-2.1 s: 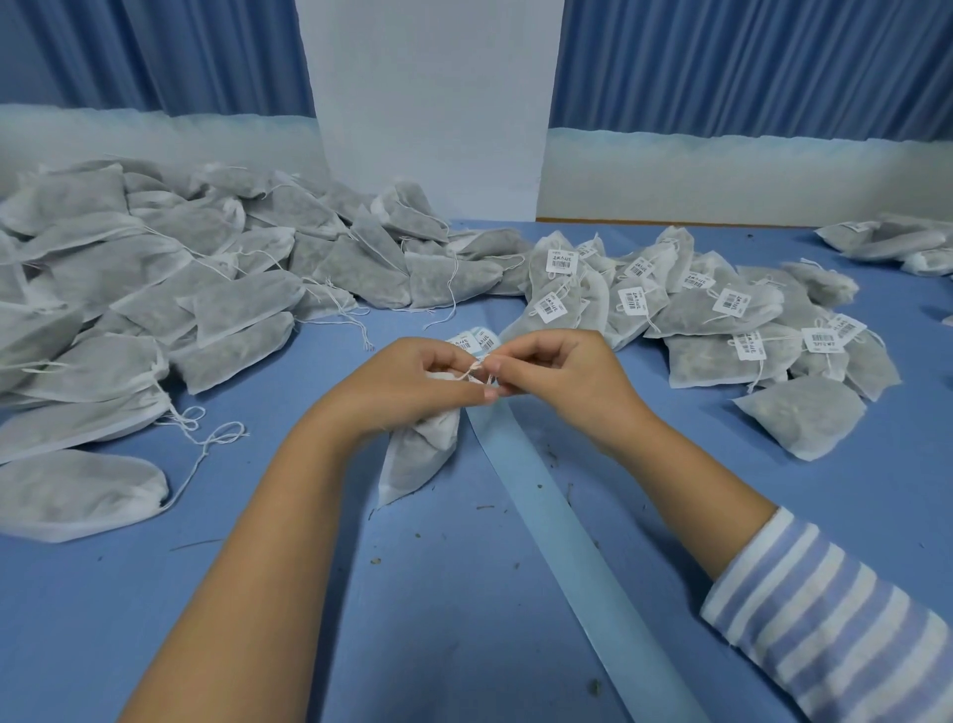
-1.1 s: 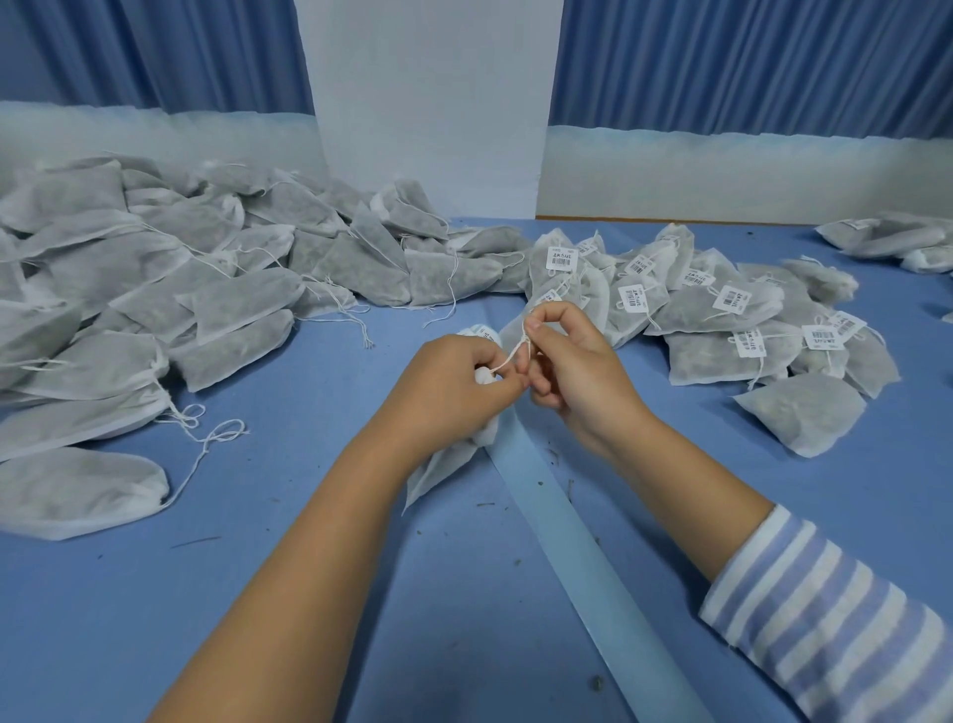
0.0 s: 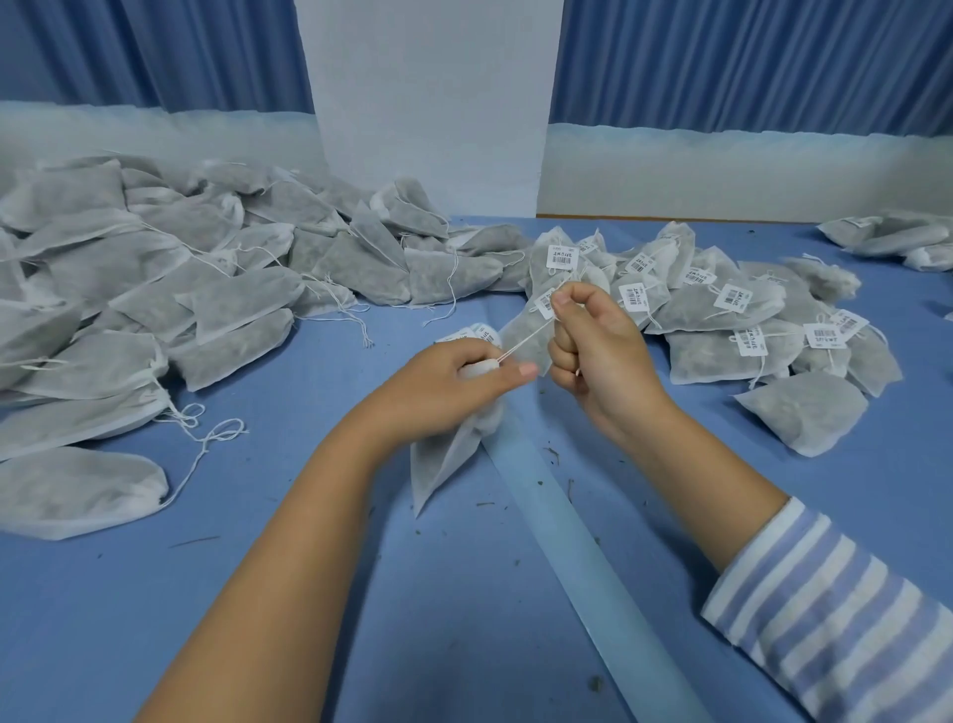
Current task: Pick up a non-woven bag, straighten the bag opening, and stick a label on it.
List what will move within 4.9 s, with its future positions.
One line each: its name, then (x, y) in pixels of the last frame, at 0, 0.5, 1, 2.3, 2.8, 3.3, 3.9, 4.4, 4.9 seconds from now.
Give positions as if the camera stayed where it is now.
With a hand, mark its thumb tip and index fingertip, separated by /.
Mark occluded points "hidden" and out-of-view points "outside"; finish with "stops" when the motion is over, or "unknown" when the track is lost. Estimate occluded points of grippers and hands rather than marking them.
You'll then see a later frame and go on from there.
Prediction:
white non-woven drawstring bag: (450, 444) (434, 428) (460, 371) (421, 356) (429, 352) (435, 350) (445, 357) (439, 354) (461, 384)
white barcode label: hidden hidden hidden (478, 372) (478, 372) (478, 372) (489, 383) (492, 381) (498, 362)
left hand: (534, 360)/(517, 381) (474, 356)/(451, 369) (440, 314)/(444, 315) (425, 340)/(426, 345) (439, 335)/(459, 347) (438, 333)/(466, 351) (449, 339)/(470, 350) (440, 337)/(454, 347) (486, 362)/(479, 371)
right hand: (556, 299)/(555, 306) (529, 309)/(531, 315) (478, 356)/(475, 355) (499, 393)/(514, 382) (495, 401)/(482, 356) (487, 366)/(479, 361) (495, 388)/(495, 372) (508, 381)/(510, 380) (502, 336)/(513, 301)

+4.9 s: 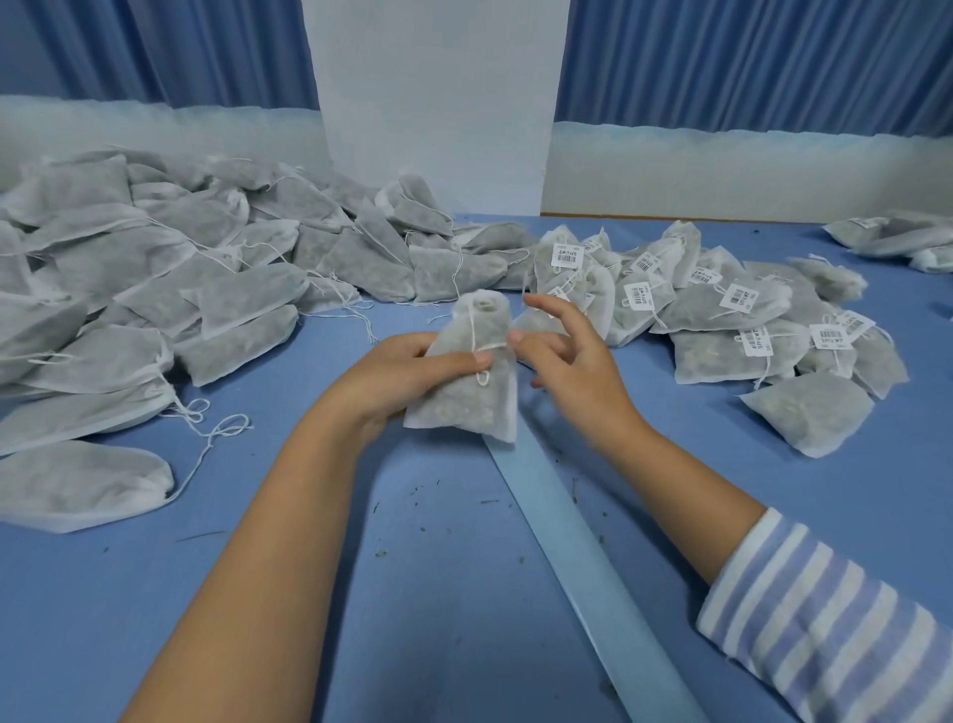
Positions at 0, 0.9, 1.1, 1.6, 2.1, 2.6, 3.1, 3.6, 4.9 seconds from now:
white non-woven drawstring bag: (466, 382) (479, 368) (490, 378) (493, 384) (492, 376) (496, 362) (510, 356) (548, 327) (550, 307)
white barcode label: (503, 360) (514, 323) (506, 341) (502, 360) (491, 359) (495, 344) (507, 345) (559, 311) (544, 321)
left hand: (492, 360)/(484, 369) (480, 366)/(470, 351) (488, 381)/(485, 355) (492, 391)/(499, 361) (481, 334)/(479, 349) (482, 324)/(488, 337) (492, 341)/(499, 338) (430, 323)/(434, 326) (391, 357)/(382, 338)
right hand: (507, 334)/(519, 299) (521, 325)/(529, 332) (513, 336)/(520, 343) (508, 350)/(511, 356) (496, 354)/(520, 305) (506, 346)/(498, 342) (519, 338)/(485, 337) (559, 335)/(551, 326) (526, 355)/(500, 348)

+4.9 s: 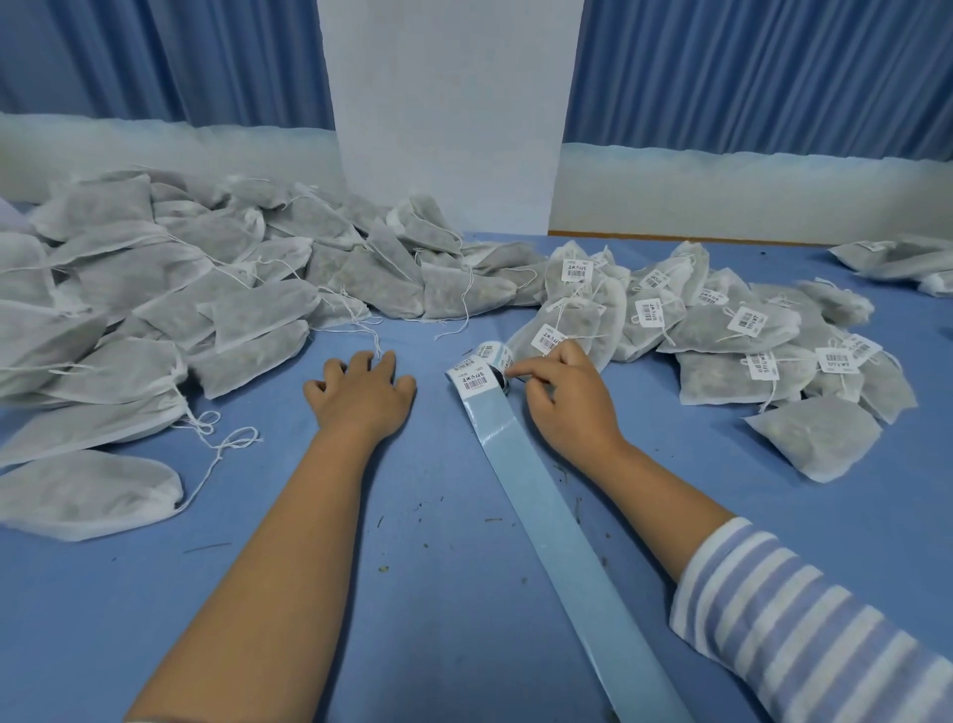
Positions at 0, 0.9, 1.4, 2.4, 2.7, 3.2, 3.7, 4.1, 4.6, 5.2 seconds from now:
white non-woven drawstring bag: (261, 310) (317, 335) (317, 334) (293, 340) (324, 352) (381, 374) (445, 398) (432, 411) (444, 419) (441, 419)
left hand: (399, 373)/(390, 353) (413, 392)/(413, 405) (364, 367)/(371, 343) (381, 319)/(403, 302) (429, 336)/(438, 326) (440, 351)/(453, 347) (473, 354)/(482, 367) (468, 346)/(485, 335) (491, 369)/(499, 390) (483, 360)/(489, 376)
right hand: (531, 373)/(506, 366) (531, 378)/(511, 373) (530, 380)/(510, 375) (531, 369)/(507, 364) (466, 365)/(458, 336) (457, 385)/(454, 394) (510, 337)/(509, 343) (498, 368)/(488, 361) (511, 376)/(493, 334) (491, 375)/(482, 374)

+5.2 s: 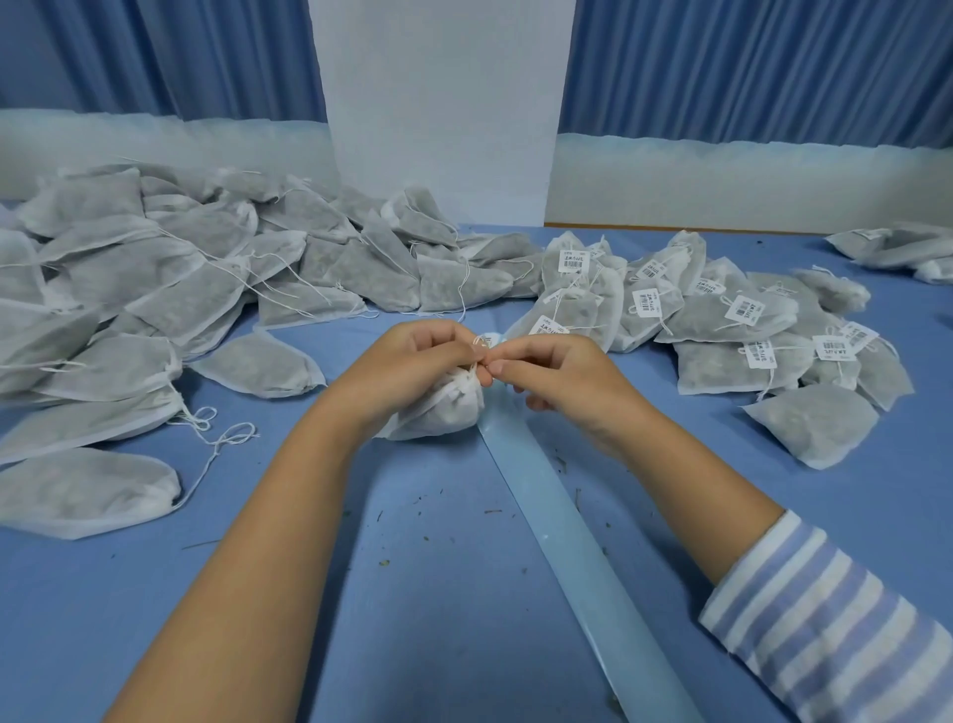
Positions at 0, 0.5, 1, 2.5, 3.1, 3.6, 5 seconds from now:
white non-woven drawstring bag: (439, 411) (443, 417) (434, 428) (437, 420) (438, 420) (450, 439) (453, 441)
left hand: (481, 352)/(486, 367) (488, 358)/(481, 379) (488, 379)/(479, 399) (476, 361)/(478, 383) (476, 359)/(477, 382) (504, 408)/(508, 390) (490, 368)/(487, 385)
right hand: (489, 367)/(479, 366) (489, 371)/(504, 353) (486, 391)/(476, 380) (506, 379)/(488, 371) (487, 375)/(488, 374) (498, 374)/(490, 372) (520, 343)/(519, 347)

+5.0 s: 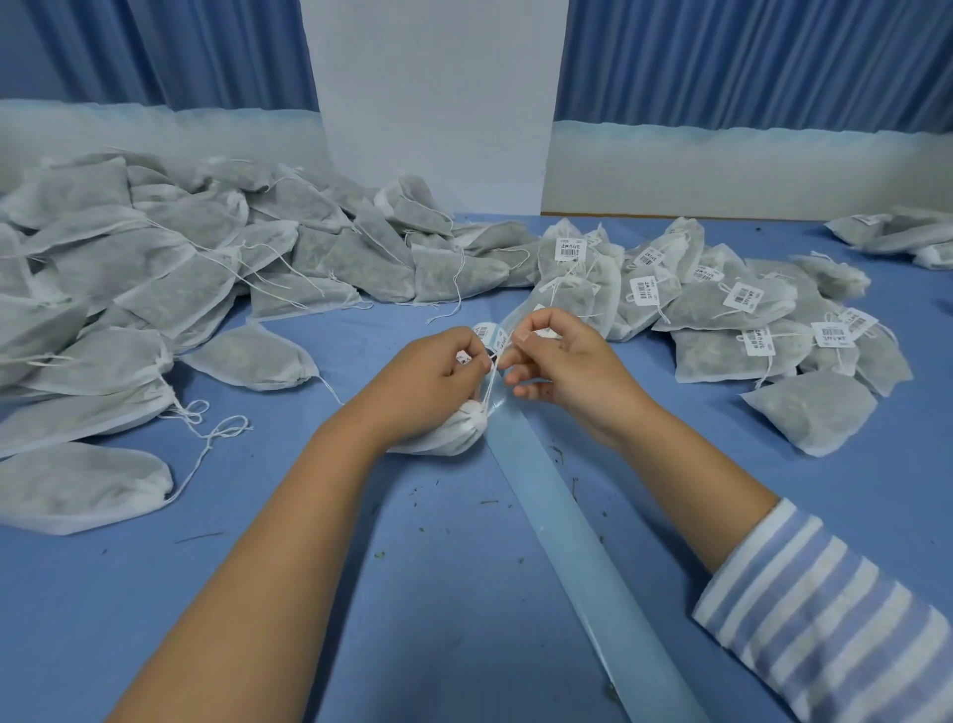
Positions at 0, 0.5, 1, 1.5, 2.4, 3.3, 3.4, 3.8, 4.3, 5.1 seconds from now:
white non-woven drawstring bag: (448, 432) (459, 429) (424, 437) (448, 375) (421, 367) (428, 359) (429, 361) (430, 364) (436, 372) (437, 372)
label roll with blue backing strip: (561, 523) (561, 523) (561, 523) (561, 523) (561, 523) (546, 529) stops
left hand: (485, 358)/(482, 375) (499, 349)/(494, 364) (473, 370)/(463, 390) (425, 289)/(419, 318) (416, 322)/(416, 335) (424, 343)/(460, 373) (426, 347)/(461, 372) (430, 349)/(463, 376) (434, 343)/(465, 362) (428, 347)/(453, 355)
right hand: (515, 332)/(515, 336) (534, 323)/(531, 326) (550, 302)/(552, 303) (475, 349)/(471, 345) (492, 368)/(521, 364) (477, 394)/(467, 359) (477, 395)/(464, 362) (475, 402)/(474, 380) (477, 396)/(482, 383) (474, 392)/(476, 383)

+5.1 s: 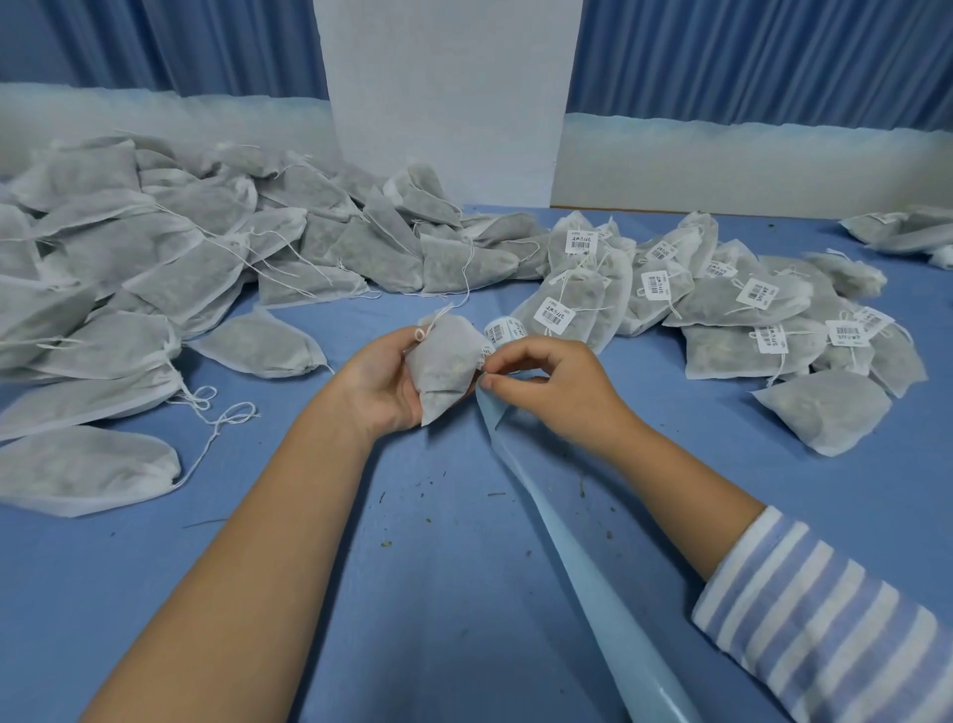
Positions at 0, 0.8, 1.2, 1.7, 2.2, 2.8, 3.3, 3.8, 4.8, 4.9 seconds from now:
white non-woven drawstring bag: (445, 364) (446, 365) (457, 371) (443, 404) (440, 384) (408, 404) (411, 425) stops
left hand: (436, 338)/(462, 347) (436, 337)/(462, 345) (452, 327)/(469, 338) (453, 358)/(465, 370) (441, 348)/(461, 357) (431, 312)/(421, 353) (468, 367)/(464, 380) (463, 369)/(466, 375) stops
right hand: (483, 384)/(486, 374) (479, 384)/(483, 379) (498, 372)/(497, 374) (503, 364)/(501, 369) (504, 366)/(505, 369) (501, 376)/(498, 376) (497, 379)/(496, 382) (504, 372)/(501, 376) (500, 376)/(499, 381) (493, 381)/(494, 382)

